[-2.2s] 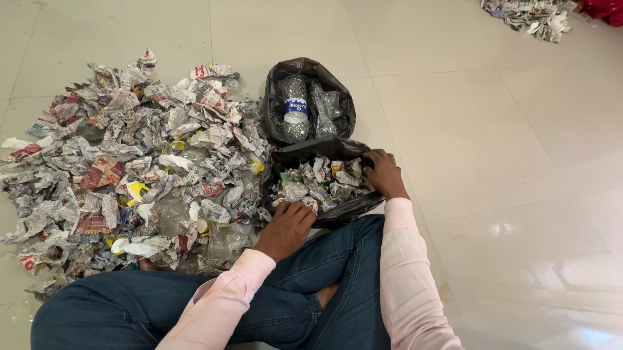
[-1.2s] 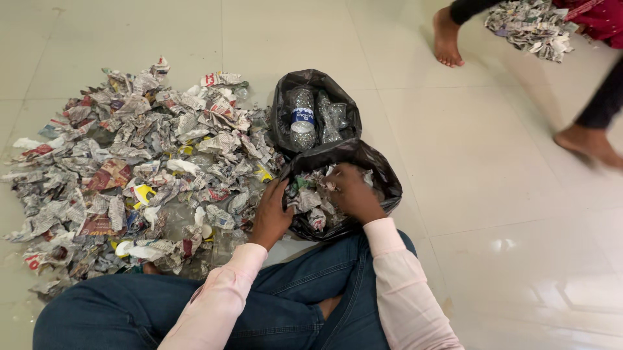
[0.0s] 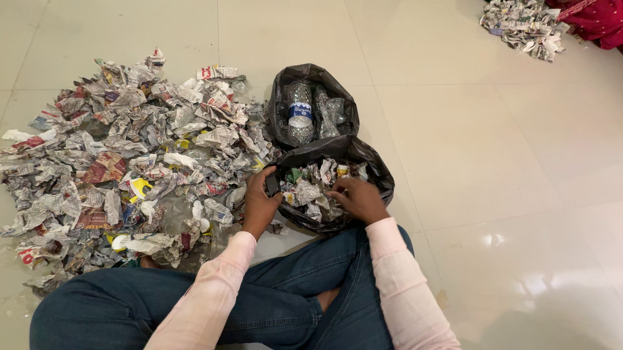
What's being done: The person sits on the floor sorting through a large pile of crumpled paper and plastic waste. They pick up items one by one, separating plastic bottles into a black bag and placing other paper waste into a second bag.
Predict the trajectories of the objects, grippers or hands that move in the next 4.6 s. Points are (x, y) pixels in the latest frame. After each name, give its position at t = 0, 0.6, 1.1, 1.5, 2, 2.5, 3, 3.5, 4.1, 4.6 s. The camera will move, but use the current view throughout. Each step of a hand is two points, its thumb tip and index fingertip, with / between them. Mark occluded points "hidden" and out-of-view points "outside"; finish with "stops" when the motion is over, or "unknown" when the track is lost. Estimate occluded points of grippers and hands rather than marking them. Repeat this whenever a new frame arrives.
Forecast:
left hand: (281, 195)/(273, 167) (290, 203)/(290, 165) (296, 199)/(287, 167) (305, 190)/(305, 172) (311, 162)/(314, 140) (305, 163)/(314, 145) (310, 227)/(308, 221) (305, 239)/(306, 227) (204, 193)/(199, 183) (217, 200)/(216, 192)
right hand: (329, 195)/(336, 192) (305, 203)/(298, 183) (317, 212)/(307, 196) (354, 186)/(357, 172) (357, 176)/(356, 169) (363, 178)/(362, 174) (369, 219)/(373, 217) (380, 193)/(383, 187) (302, 190)/(304, 186) (301, 190)/(303, 187)

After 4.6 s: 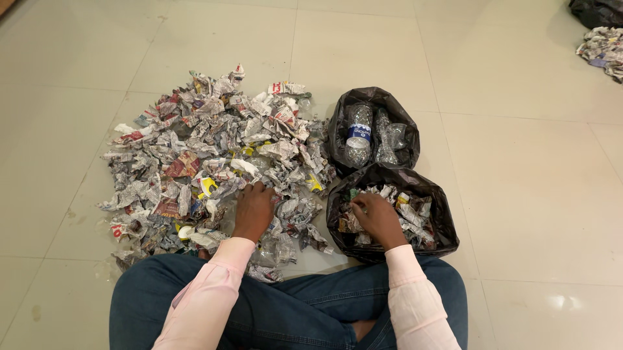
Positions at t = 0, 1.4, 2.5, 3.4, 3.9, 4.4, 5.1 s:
newspaper scrap with red advert lettering: (269, 195) (314, 210) (310, 204) (316, 210) (314, 203) (310, 195) (316, 215)
left hand: (272, 203)/(273, 195) (309, 222)/(311, 206) (298, 201)/(302, 190) (296, 201)/(293, 201) (293, 198)/(299, 194) (285, 196)/(291, 191) (312, 220)/(318, 212)
right hand: (353, 205)/(354, 202) (325, 214)/(328, 204) (336, 200)/(340, 191) (344, 204)/(349, 188) (327, 212)/(337, 184) (360, 194)/(366, 184) (327, 222)/(307, 199)

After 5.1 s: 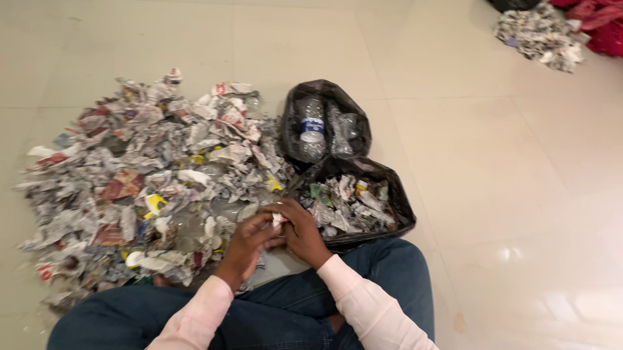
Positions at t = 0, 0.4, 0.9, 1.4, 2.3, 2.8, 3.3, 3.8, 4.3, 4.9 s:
white newspaper scrap with small print: hidden hidden hidden hidden hidden hidden hidden (241, 210) (265, 229) (284, 219)
left hand: (274, 226)/(280, 217) (267, 223)/(270, 217) (269, 224)/(274, 218) (263, 224)/(268, 220) (262, 223)/(269, 219) (203, 196)/(206, 192) (227, 234)/(243, 219) (244, 216)/(246, 204) (266, 218)/(258, 213) (261, 220)/(268, 214)
right hand: (290, 225)/(266, 206) (270, 238)/(255, 212) (373, 174)/(364, 181) (401, 160)/(396, 185) (382, 173)/(381, 162) (373, 181)/(367, 179) (368, 184)/(362, 184) (350, 187)/(344, 184) (268, 236)/(273, 213) (311, 196)/(314, 192)

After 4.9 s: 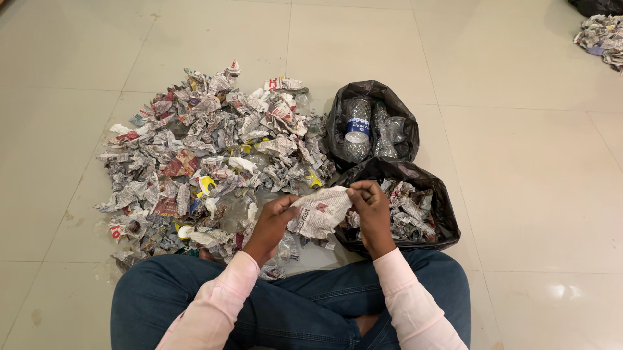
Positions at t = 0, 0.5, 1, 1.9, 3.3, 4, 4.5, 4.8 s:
left hand: (299, 209)/(306, 204) (289, 201)/(297, 196) (296, 207)/(307, 204) (303, 211)/(312, 211) (303, 211)/(311, 210) (303, 211)/(310, 210) (296, 210)/(302, 205) (284, 226)/(279, 201)
right hand: (350, 191)/(352, 188) (322, 215)/(318, 202) (313, 220)/(320, 185) (437, 171)/(429, 166) (442, 169)/(439, 166) (384, 192)/(380, 177) (376, 189)/(375, 180) (378, 190)/(376, 184)

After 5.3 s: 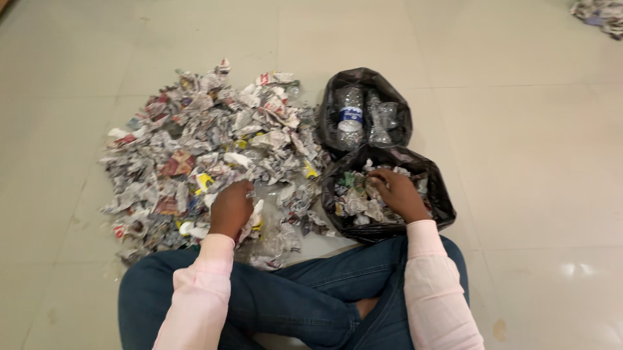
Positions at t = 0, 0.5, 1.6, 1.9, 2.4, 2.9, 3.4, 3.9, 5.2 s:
dark newspaper scrap with white edge: hidden hidden (311, 193) (316, 199) (301, 190) (307, 200) (389, 170) hidden hidden
left hand: (250, 199)/(251, 188) (294, 217)/(293, 208) (303, 199)/(294, 182) (304, 202)/(307, 192) (302, 199)/(306, 198) (303, 201)/(309, 197) (303, 197)/(309, 196) (308, 204)/(314, 203) (309, 202)/(315, 202)
right hand: (372, 181)/(371, 173) (365, 185)/(362, 179) (323, 197)/(327, 190) (323, 187)/(331, 179) (313, 206)/(308, 181) (319, 208)/(304, 188) (396, 169)/(392, 167) (409, 154)/(407, 160) (420, 152)/(410, 161)

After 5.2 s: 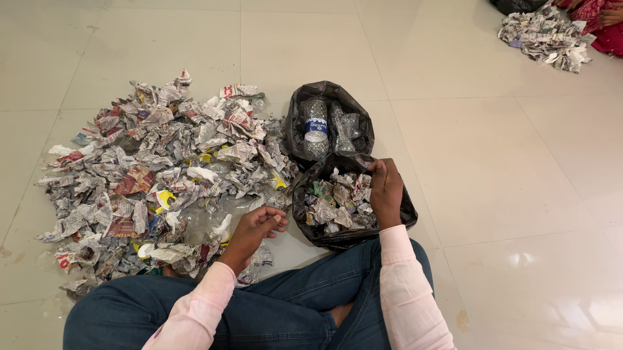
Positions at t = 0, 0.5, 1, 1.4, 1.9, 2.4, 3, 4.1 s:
left hand: (277, 217)/(284, 216) (278, 217)/(284, 217) (278, 218)/(284, 217) (277, 217)/(284, 217) (277, 217)/(283, 217) (276, 217)/(282, 216) (265, 213)/(269, 211) (250, 212)/(252, 201)
right hand: (380, 161)/(372, 170) (349, 175)/(350, 164) (351, 176)/(348, 172) (333, 198)/(322, 187) (361, 179)/(352, 170) (356, 173)/(349, 172) (362, 168)/(360, 173) (345, 182)/(342, 180)

